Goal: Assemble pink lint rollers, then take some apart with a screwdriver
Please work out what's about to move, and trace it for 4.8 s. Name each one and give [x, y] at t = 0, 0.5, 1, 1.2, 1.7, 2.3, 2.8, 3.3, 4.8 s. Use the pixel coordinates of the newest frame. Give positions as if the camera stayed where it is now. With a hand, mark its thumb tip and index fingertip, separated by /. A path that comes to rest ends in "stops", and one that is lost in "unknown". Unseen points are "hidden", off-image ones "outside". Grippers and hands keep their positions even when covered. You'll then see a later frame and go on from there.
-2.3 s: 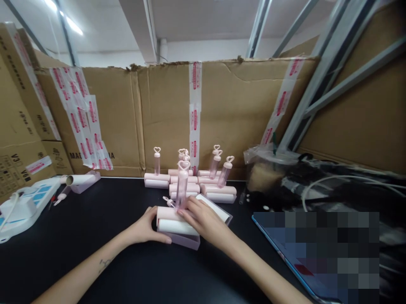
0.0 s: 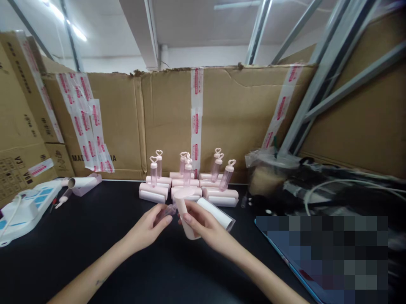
translucent roller handle with heart loop: [166, 212] [166, 224] [166, 235] [168, 240] [142, 267] stops
pink U-shaped roller frame: [185, 220] [185, 222] [186, 228] [189, 234] [174, 243] [175, 252] stops
white adhesive roll: [215, 213] [215, 213] [215, 213] [215, 213] [195, 226] [189, 225] [192, 230] [197, 205] [182, 218]
translucent purple roller cover: [224, 225] [224, 225] [224, 225] [224, 225] [203, 238] [192, 236] [194, 239] [194, 233] [192, 234]
left hand: [171, 216]/[173, 211] [172, 228]/[172, 223] [179, 235]/[176, 238] [179, 245]/[171, 243] [167, 245]/[156, 236] [176, 232]/[175, 206] [176, 234]/[175, 202] [178, 230]/[169, 193] [179, 231]/[178, 209]
right hand: [185, 213]/[177, 201] [182, 219]/[175, 213] [180, 226]/[173, 220] [200, 201]/[199, 201] [195, 232]/[187, 210] [186, 225]/[179, 213] [186, 219]/[177, 205] [197, 203]/[200, 192] unknown

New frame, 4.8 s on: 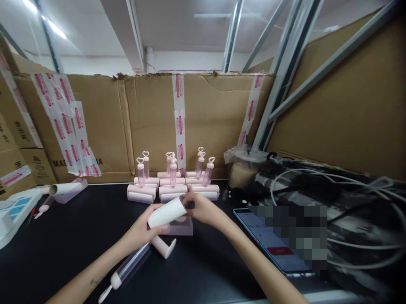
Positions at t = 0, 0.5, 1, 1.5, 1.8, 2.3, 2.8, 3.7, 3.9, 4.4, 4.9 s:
translucent roller handle with heart loop: [129, 266] [129, 266] [129, 266] [129, 266] [129, 266] [129, 266] [129, 266] [136, 260] [147, 259] [150, 257] [150, 257]
pink U-shaped roller frame: [161, 247] [161, 247] [161, 247] [161, 247] [161, 247] [161, 247] [161, 247] [156, 229] [161, 224] [157, 224] [158, 231]
white adhesive roll: [166, 213] [161, 211] [149, 197] [139, 201] [139, 196] [145, 200] [143, 200] [176, 211] [170, 200] [158, 211] [158, 217]
round pink end cap: hidden [178, 202] [161, 184] [130, 190] [122, 194] [128, 201] [128, 203] hidden hidden hidden hidden
round pink end cap: [167, 226] [167, 226] [167, 226] [163, 225] [165, 197] [164, 199] [158, 198] [190, 205] [187, 198] [174, 211] [171, 216]
left hand: [166, 226]/[165, 206] [160, 225]/[160, 204] [153, 214]/[152, 197] [142, 200]/[139, 192] [137, 195]/[130, 188] [143, 200]/[136, 187] [142, 199]/[142, 188] [151, 226]/[149, 208] [155, 221]/[153, 202] [149, 203]/[153, 204] [150, 205]/[153, 210]

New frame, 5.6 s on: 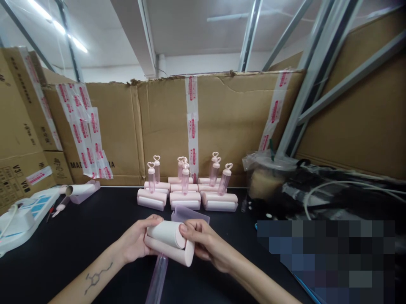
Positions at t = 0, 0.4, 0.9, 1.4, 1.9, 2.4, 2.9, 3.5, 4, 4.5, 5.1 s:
translucent roller handle with heart loop: [157, 281] [155, 283] [163, 271] [167, 278] [167, 283] [168, 274] [181, 289] [174, 299] outside [177, 296] outside
pink U-shaped roller frame: [167, 251] [169, 254] [168, 236] [171, 248] [171, 248] [165, 230] [161, 260] [160, 275] [156, 280] [157, 269] [153, 275]
white adhesive roll: [167, 234] [168, 236] [166, 220] [168, 231] [168, 231] [164, 216] [159, 240] [161, 252] [158, 256] [158, 247] [160, 251]
round pink end cap: [181, 236] [181, 238] [185, 222] [182, 230] [182, 228] [183, 215] [166, 231] [172, 242] [170, 250] [167, 237] [167, 243]
left hand: [161, 220]/[159, 222] [163, 222]/[159, 226] [157, 211]/[158, 205] [165, 216]/[167, 224] [165, 216]/[168, 222] [158, 210]/[158, 208] [172, 250]/[173, 224] [186, 270]/[184, 257] [183, 288]/[174, 265] [177, 258]/[172, 250] [174, 265]/[177, 250]
right hand: [180, 226]/[195, 239] [180, 228]/[194, 244] [184, 215]/[183, 229] [181, 221]/[180, 231] [179, 220]/[179, 234] [176, 221]/[181, 217] [168, 243]/[171, 223] [172, 242]/[184, 240] [170, 243]/[189, 245] [176, 251]/[172, 213] [173, 252]/[162, 225]

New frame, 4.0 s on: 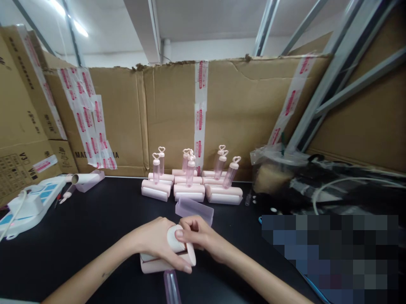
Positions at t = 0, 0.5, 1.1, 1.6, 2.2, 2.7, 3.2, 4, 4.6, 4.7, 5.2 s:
translucent roller handle with heart loop: [172, 288] [185, 282] [176, 289] [238, 248] [205, 191] [199, 201] [165, 180] [136, 161] stops
pink U-shaped roller frame: [164, 266] [166, 256] [161, 262] [183, 246] [196, 212] [194, 219] [164, 195] [138, 174] stops
white adhesive roll: [166, 244] [167, 235] [169, 240] [179, 233] [197, 222] [195, 229] [164, 202] [138, 180] stops
translucent purple roller cover: [195, 210] [195, 210] [195, 210] [190, 204] [196, 231] [196, 232] [167, 207] [139, 183] stops
round pink end cap: [176, 238] [173, 227] [173, 232] hidden hidden hidden hidden hidden hidden hidden hidden
left hand: [189, 274]/[180, 252] [182, 246]/[178, 238] [179, 252]/[182, 239] [176, 192]/[186, 203] [183, 230]/[178, 204] [183, 235]/[181, 212] unknown
right hand: [176, 232]/[195, 234] [183, 239]/[178, 204] [179, 240]/[168, 215] [197, 232]/[188, 224] [196, 205]/[201, 205] [193, 218]/[198, 213] [201, 259]/[198, 238] [191, 200]/[205, 180] [203, 199]/[211, 181] [221, 209]/[222, 189] [200, 193]/[199, 185]

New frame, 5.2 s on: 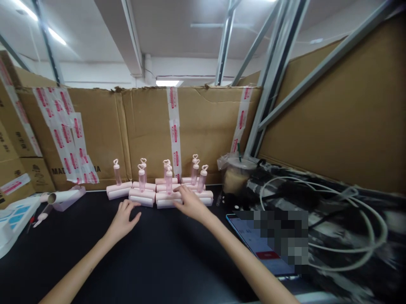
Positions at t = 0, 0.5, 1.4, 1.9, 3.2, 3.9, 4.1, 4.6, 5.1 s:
pink roller frame with translucent handle: [169, 195] [170, 196] [149, 219] [155, 249] [152, 224] [154, 246] [154, 249] [146, 255] [146, 252]
white adhesive roll: [167, 203] [168, 204] [149, 209] [164, 242] [146, 211] [139, 243] [138, 247] [131, 250] [131, 246]
translucent purple roller cover: [167, 207] [167, 207] [151, 203] [179, 239] [164, 215] stops
clear-handled screwdriver: hidden hidden hidden hidden hidden [218, 199] [218, 196] [181, 204] [170, 222]
left hand: [138, 211]/[140, 205] [144, 224]/[149, 221] [145, 213]/[152, 218] [147, 250]/[155, 248] [134, 211]/[153, 214] [148, 228]/[154, 223] [148, 231]/[152, 222] [147, 219]/[150, 230] [147, 218]/[151, 226]
right hand: [176, 199]/[175, 192] [174, 206]/[174, 191] [158, 226]/[152, 210] [165, 212]/[157, 204] [213, 201]/[212, 197] [224, 200]/[216, 195] [225, 201]/[217, 198] [187, 198]/[189, 198] [166, 223]/[163, 223]

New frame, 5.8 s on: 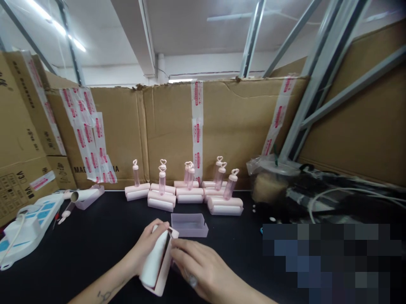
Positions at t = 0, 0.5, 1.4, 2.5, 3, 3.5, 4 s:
pink roller frame with translucent handle: [165, 265] [162, 252] [161, 233] [166, 253] stops
white adhesive roll: [154, 258] [150, 247] [145, 247] [162, 215] [187, 214] [188, 219] [181, 216]
clear-handled screwdriver: [189, 275] [177, 261] [154, 265] [207, 205] [209, 213] [206, 219] [209, 214]
left hand: [168, 222]/[165, 231] [164, 220]/[164, 218] [157, 218]/[160, 215] [175, 209]/[171, 197] [194, 225]/[195, 211] [194, 234]/[199, 215] [193, 228]/[195, 216]
right hand: [182, 262]/[169, 254] [170, 252]/[163, 244] [149, 261]/[152, 256] [198, 205]/[191, 202] [201, 218]/[194, 209] [200, 226]/[199, 218] [202, 220]/[199, 211]

